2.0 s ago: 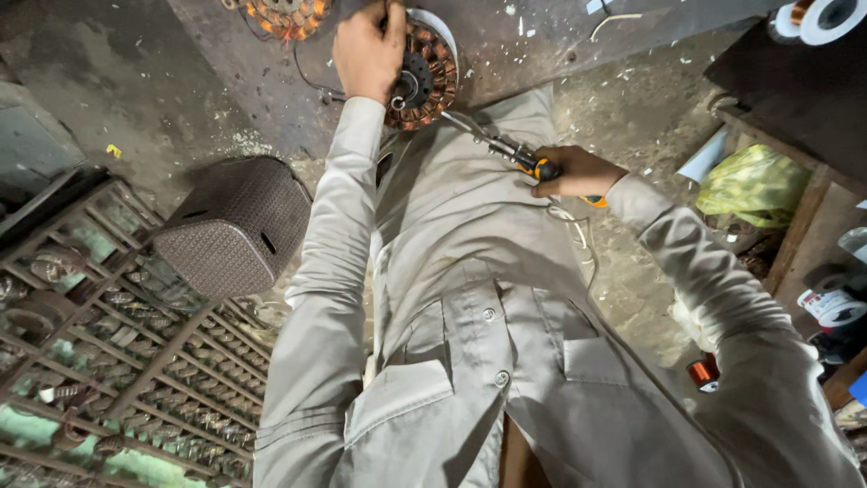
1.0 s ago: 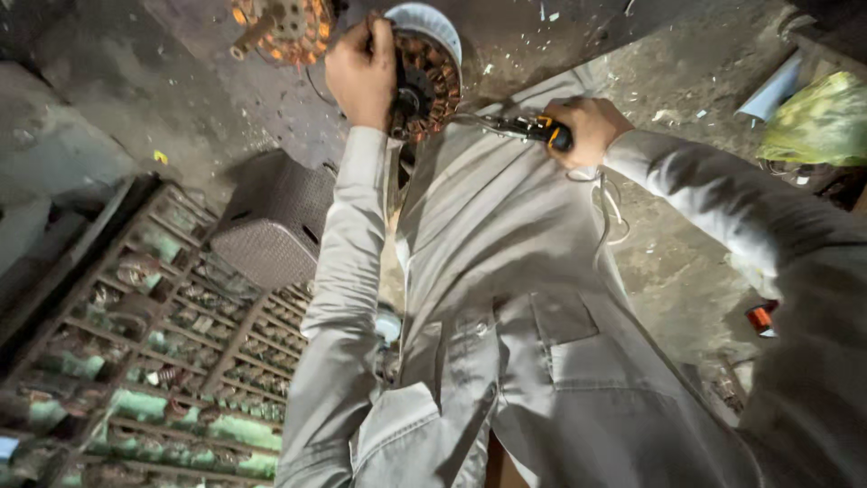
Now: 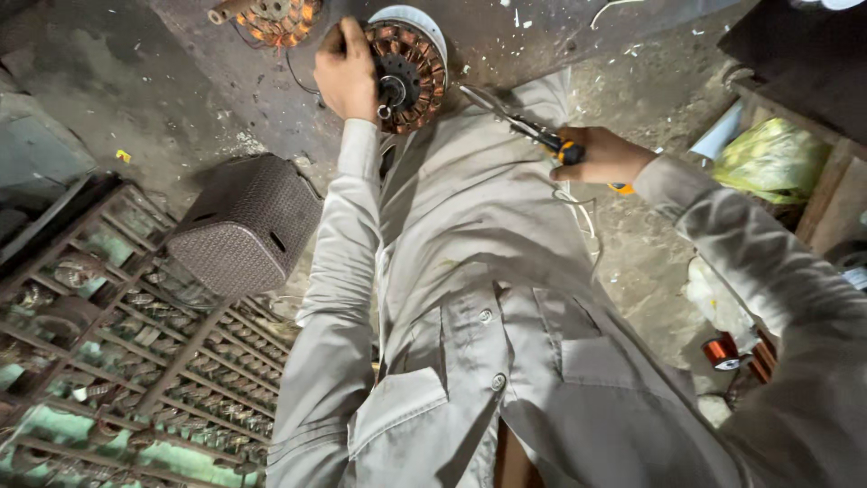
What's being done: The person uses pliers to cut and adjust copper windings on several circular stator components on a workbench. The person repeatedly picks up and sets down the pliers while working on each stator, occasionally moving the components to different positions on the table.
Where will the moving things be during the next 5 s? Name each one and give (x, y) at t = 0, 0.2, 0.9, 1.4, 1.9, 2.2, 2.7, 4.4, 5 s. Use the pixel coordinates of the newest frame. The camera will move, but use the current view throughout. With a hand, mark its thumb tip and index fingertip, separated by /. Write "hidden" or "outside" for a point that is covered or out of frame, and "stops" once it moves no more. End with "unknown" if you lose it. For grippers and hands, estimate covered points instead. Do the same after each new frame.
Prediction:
metal snips with black and orange handles: (545, 138) (531, 148) (524, 127) (506, 140) (536, 143) (529, 127) (530, 120) (526, 127) (550, 125)
copper-wound stator with dark hub: (400, 79) (403, 80) (403, 80) (404, 83) (386, 68) (386, 67) (392, 70) (400, 82) (404, 78)
left hand: (345, 2)/(345, 13) (384, 4)/outside outside/(381, 5) (398, 13)/(378, 7) outside outside outside (380, 4)/(360, 16) outside/(357, 5)
right hand: (555, 178)/(560, 153) (547, 186)/(546, 163) (534, 160)/(535, 141) (514, 161)/(521, 138) (549, 181)/(545, 157) (538, 168)/(541, 153) (534, 156)/(525, 131) (530, 147)/(530, 125) (564, 164)/(565, 138)

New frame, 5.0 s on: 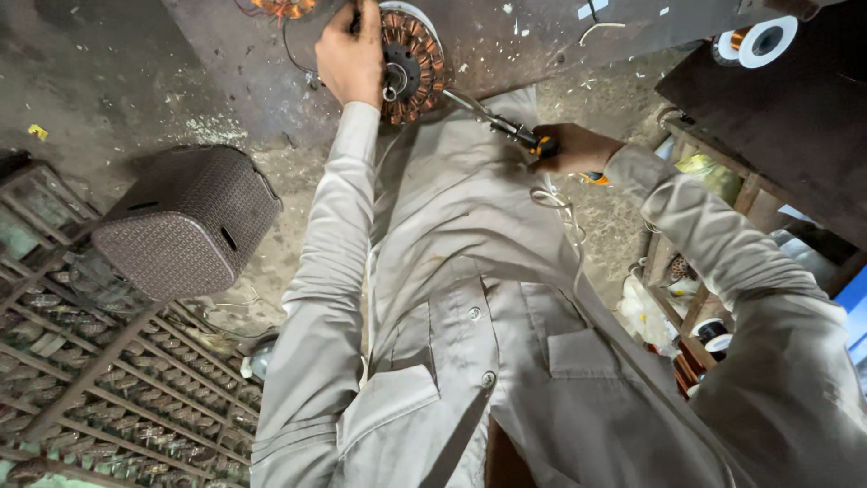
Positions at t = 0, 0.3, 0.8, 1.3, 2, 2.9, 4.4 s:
metal snips with black and orange handles: (523, 136) (525, 131) (507, 101) (539, 108) (534, 106) (498, 141) (514, 152)
copper-wound stator with dark hub: (398, 69) (400, 68) (400, 56) (404, 47) (410, 52) (398, 80) (402, 76)
left hand: outside outside outside outside outside outside/(369, 15) outside
right hand: (534, 172)/(536, 149) (529, 166)/(526, 141) (509, 123)/(518, 77) (547, 145)/(537, 121) (547, 145)/(540, 122) (511, 158)/(507, 138) (527, 189)/(516, 163)

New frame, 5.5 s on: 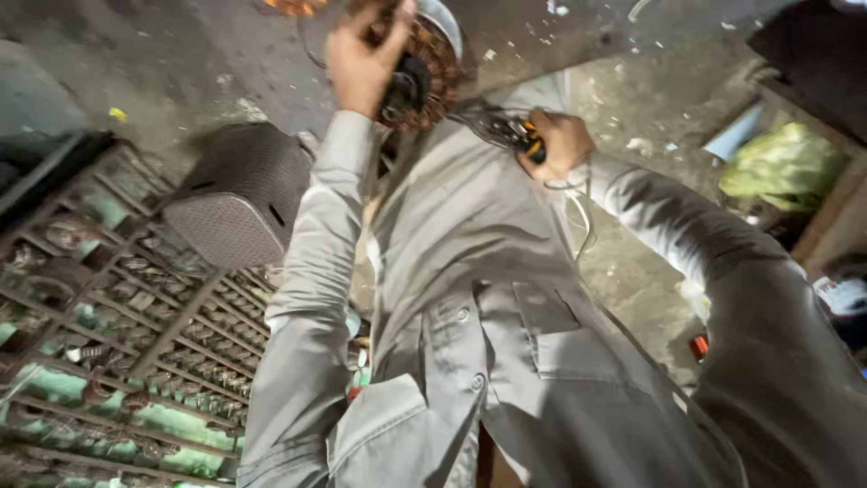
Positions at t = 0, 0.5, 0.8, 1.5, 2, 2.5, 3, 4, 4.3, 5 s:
metal snips with black and orange handles: (515, 134) (512, 112) (564, 115) (560, 98) (545, 121) (582, 127) (575, 118) (566, 101) (563, 95) (547, 118)
copper-wound stator with dark hub: (412, 79) (411, 70) (414, 61) (419, 62) (424, 69) (440, 55) (432, 57) (429, 46) (427, 50) (428, 56)
left hand: (412, 8)/outside outside outside outside outside outside outside outside outside outside
right hand: (517, 153)/(528, 124) (520, 136)/(523, 103) (569, 153)/(569, 125) (561, 141)/(569, 123) (548, 147)/(557, 123) (589, 164)/(593, 130) (583, 160)/(571, 133) (566, 138)/(569, 118) (564, 143)/(567, 122) (557, 149)/(560, 115)

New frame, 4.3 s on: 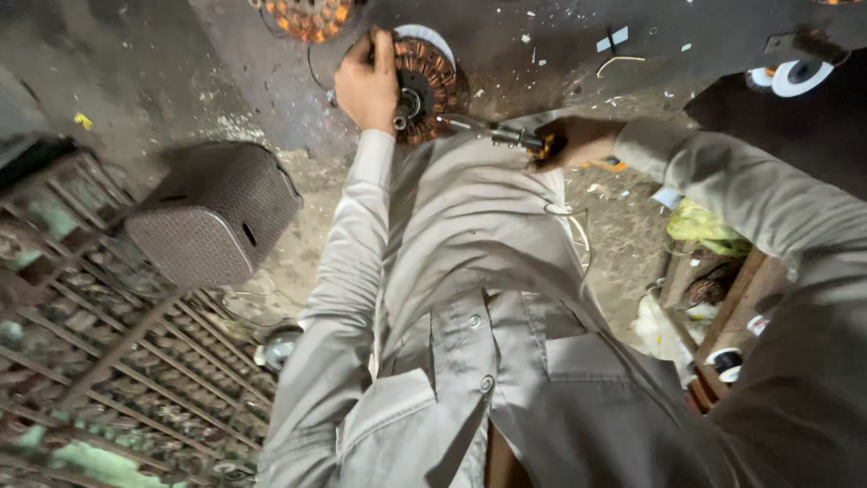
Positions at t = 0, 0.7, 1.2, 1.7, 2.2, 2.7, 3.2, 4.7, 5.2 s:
metal snips with black and orange handles: (528, 140) (514, 158) (539, 153) (527, 125) (590, 6) outside (517, 15) (583, 165) (568, 161)
copper-wound stator with dark hub: (413, 91) (414, 96) (414, 92) (414, 88) (415, 28) (380, 41) (380, 41) (433, 80) (436, 94)
left hand: (383, 15)/(381, 26) (385, 20)/(377, 31) (402, 9)/(392, 18) (409, 8)/(394, 12) outside outside (603, 39)/outside (355, 4)/(374, 22) outside/(425, 6)
right hand: (529, 180)/(531, 163) (522, 186)/(525, 156) (549, 188)/(544, 166) (547, 156)/(542, 127) (586, 40)/outside (521, 9)/outside (551, 57)/(532, 25) (579, 198)/(586, 178) (571, 196)/(580, 182)

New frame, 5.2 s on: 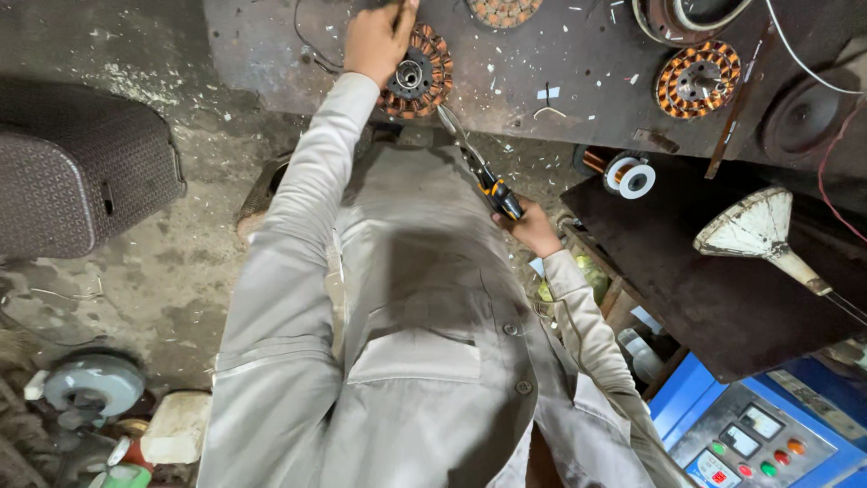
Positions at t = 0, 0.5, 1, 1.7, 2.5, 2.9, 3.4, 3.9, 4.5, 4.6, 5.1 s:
metal snips with black and orange handles: (490, 184) (498, 188) (500, 169) (476, 175) (460, 169) (466, 161) (476, 182) (483, 163) (469, 179) stops
left hand: outside/(417, 2) (437, 4)/(410, 10) outside/(408, 13) (418, 22)/(394, 24) (416, 13)/(392, 19) (423, 6)/(395, 15) outside outside (405, 4)/(384, 16) (401, 10)/(382, 20) (402, 11)/(383, 18)
right hand: (488, 214)/(496, 206) (505, 220)/(507, 209) (503, 198)/(505, 190) (477, 195)/(477, 186) (464, 184)/(476, 177) (473, 180)/(481, 170) (487, 218)/(488, 201) (479, 197)/(480, 194) (468, 202)/(463, 184) (460, 205)/(464, 190) (462, 207)/(465, 190)

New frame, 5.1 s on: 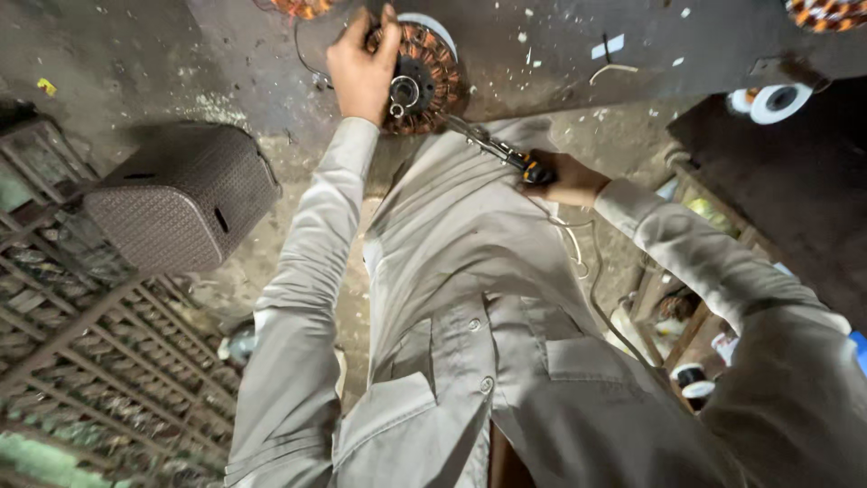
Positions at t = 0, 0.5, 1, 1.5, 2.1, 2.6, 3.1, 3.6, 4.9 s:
metal snips with black and orange handles: (518, 160) (538, 111) (551, 138) (550, 151) (540, 162) (538, 171) (527, 150) (536, 172) (529, 157)
copper-wound stator with dark hub: (412, 81) (414, 29) (416, 29) (429, 59) (429, 65) (430, 68) (429, 68) (433, 65) (420, 68)
left hand: (398, 5)/(383, 15) outside outside outside outside outside outside outside outside
right hand: (517, 191)/(520, 169) (523, 144)/(530, 122) (539, 162)/(543, 148) (549, 197)/(558, 178) (545, 207)/(538, 191) (544, 214)/(543, 201) (539, 195)/(535, 191) (540, 213)/(539, 204) (530, 195)/(522, 181)

